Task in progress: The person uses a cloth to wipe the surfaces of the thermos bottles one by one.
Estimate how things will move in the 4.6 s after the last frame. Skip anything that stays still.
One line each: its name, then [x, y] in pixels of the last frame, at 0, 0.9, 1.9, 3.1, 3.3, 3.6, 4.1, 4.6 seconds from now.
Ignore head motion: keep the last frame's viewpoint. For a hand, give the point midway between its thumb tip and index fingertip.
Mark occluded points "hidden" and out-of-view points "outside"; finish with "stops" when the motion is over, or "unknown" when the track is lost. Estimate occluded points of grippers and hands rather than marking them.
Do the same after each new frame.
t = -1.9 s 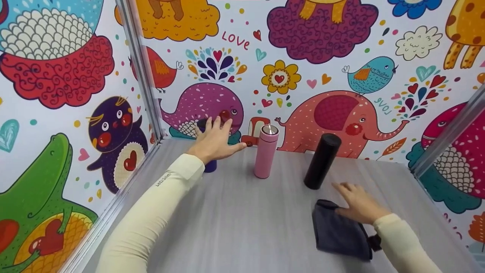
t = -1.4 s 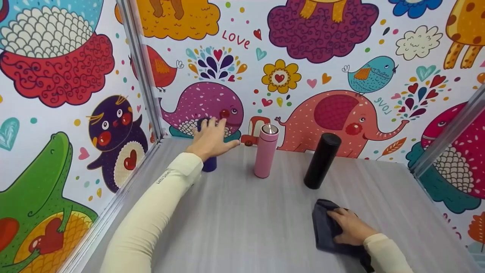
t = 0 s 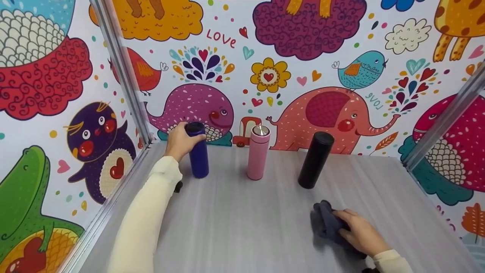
blue thermos bottle: [198, 151] [230, 177] [252, 197] stops
dark gray cloth: [331, 225] [330, 195] [291, 180] [264, 206] [264, 205] [266, 196] [269, 181] [270, 186]
left hand: [196, 132] [234, 158] [258, 179] [253, 177] stops
right hand: [335, 225] [333, 192] [295, 180] [262, 203] [263, 202] [264, 195] [269, 181] [269, 186]

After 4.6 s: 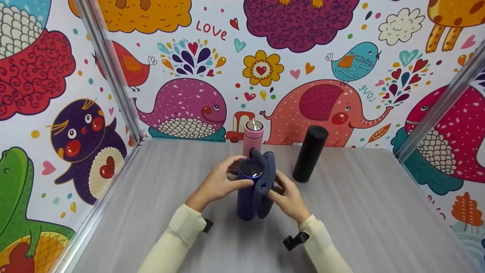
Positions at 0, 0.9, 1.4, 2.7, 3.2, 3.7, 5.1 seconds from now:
dark gray cloth: [264, 183] [262, 198] [265, 178] [262, 203] [265, 188] [268, 178] [266, 189]
right hand: [263, 182] [262, 194] [266, 177] [261, 199] [266, 185] [268, 177] [266, 187]

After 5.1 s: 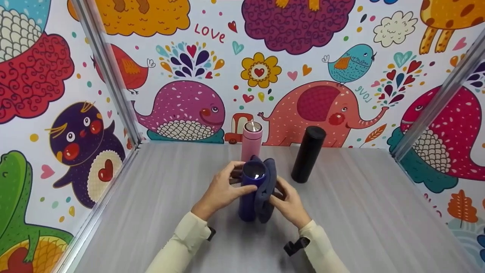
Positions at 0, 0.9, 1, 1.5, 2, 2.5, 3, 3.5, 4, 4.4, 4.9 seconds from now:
dark gray cloth: [266, 190] [271, 183] [270, 188] [265, 204] [266, 198] [266, 182] [267, 188] [265, 204] [270, 191] [270, 176] [266, 178]
right hand: [266, 188] [269, 184] [268, 187] [263, 200] [264, 195] [267, 181] [265, 187] [264, 199] [270, 187] [277, 175] [266, 188]

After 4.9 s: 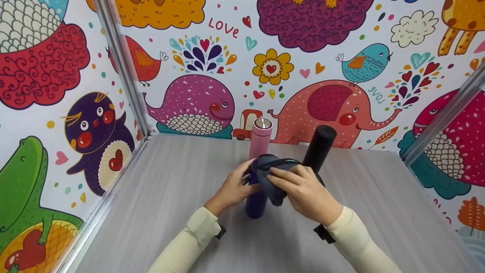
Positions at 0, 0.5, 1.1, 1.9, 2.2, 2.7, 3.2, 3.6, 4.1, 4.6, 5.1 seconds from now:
blue thermos bottle: [257, 193] [257, 196] [257, 191] [258, 193] [258, 191] [258, 189] [247, 168] [239, 160] [237, 157] [236, 156] [238, 160]
dark gray cloth: [274, 175] [273, 169] [284, 165] [268, 166] [279, 168] [285, 174] [305, 167] [305, 168] [287, 174] [287, 186] [289, 167]
left hand: [261, 173] [259, 178] [263, 174] [262, 177] [263, 174] [259, 173] [223, 156] [207, 156] stops
right hand: [275, 185] [259, 184] [278, 173] [264, 173] [276, 174] [287, 178] [317, 166] [312, 168] [292, 172] [292, 186] [294, 165]

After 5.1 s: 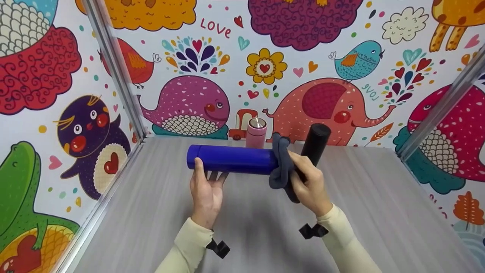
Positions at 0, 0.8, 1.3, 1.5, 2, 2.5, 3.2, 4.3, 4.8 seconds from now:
blue thermos bottle: [232, 160] [226, 155] [228, 156] [228, 157] [226, 155] [225, 155] [193, 122] [187, 143] [188, 144]
dark gray cloth: [282, 166] [277, 182] [276, 172] [277, 164] [278, 170] [284, 184] [293, 195] [292, 198] [290, 201]
left hand: [199, 159] [194, 158] [196, 158] [197, 159] [195, 159] [191, 153] [170, 111] [179, 127] [181, 128]
right hand: [287, 164] [283, 181] [285, 175] [285, 167] [284, 171] [292, 185] [300, 194] [300, 198] [299, 201]

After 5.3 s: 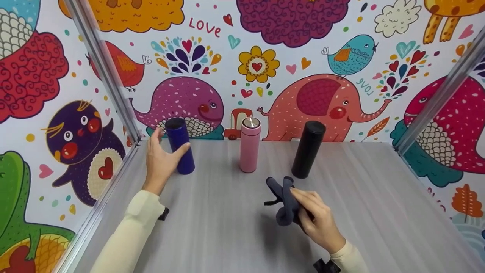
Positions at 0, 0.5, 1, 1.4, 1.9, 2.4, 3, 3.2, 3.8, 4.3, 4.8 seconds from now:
pink thermos bottle: [249, 146] [249, 146] [249, 146] [249, 146] [251, 145] [251, 149] [246, 184] [247, 189] [253, 196] stops
dark gray cloth: [286, 202] [286, 202] [289, 203] [290, 204] [294, 205] [295, 202] [297, 198] [300, 191] [296, 165] [274, 172] [268, 189]
left hand: [173, 139] [189, 172] [214, 138] [238, 119] [251, 129] [249, 131] [248, 165] [249, 169] [254, 174] stops
right hand: [294, 202] [295, 202] [298, 203] [299, 204] [303, 206] [304, 203] [307, 197] [309, 190] [304, 162] [278, 168] [267, 182]

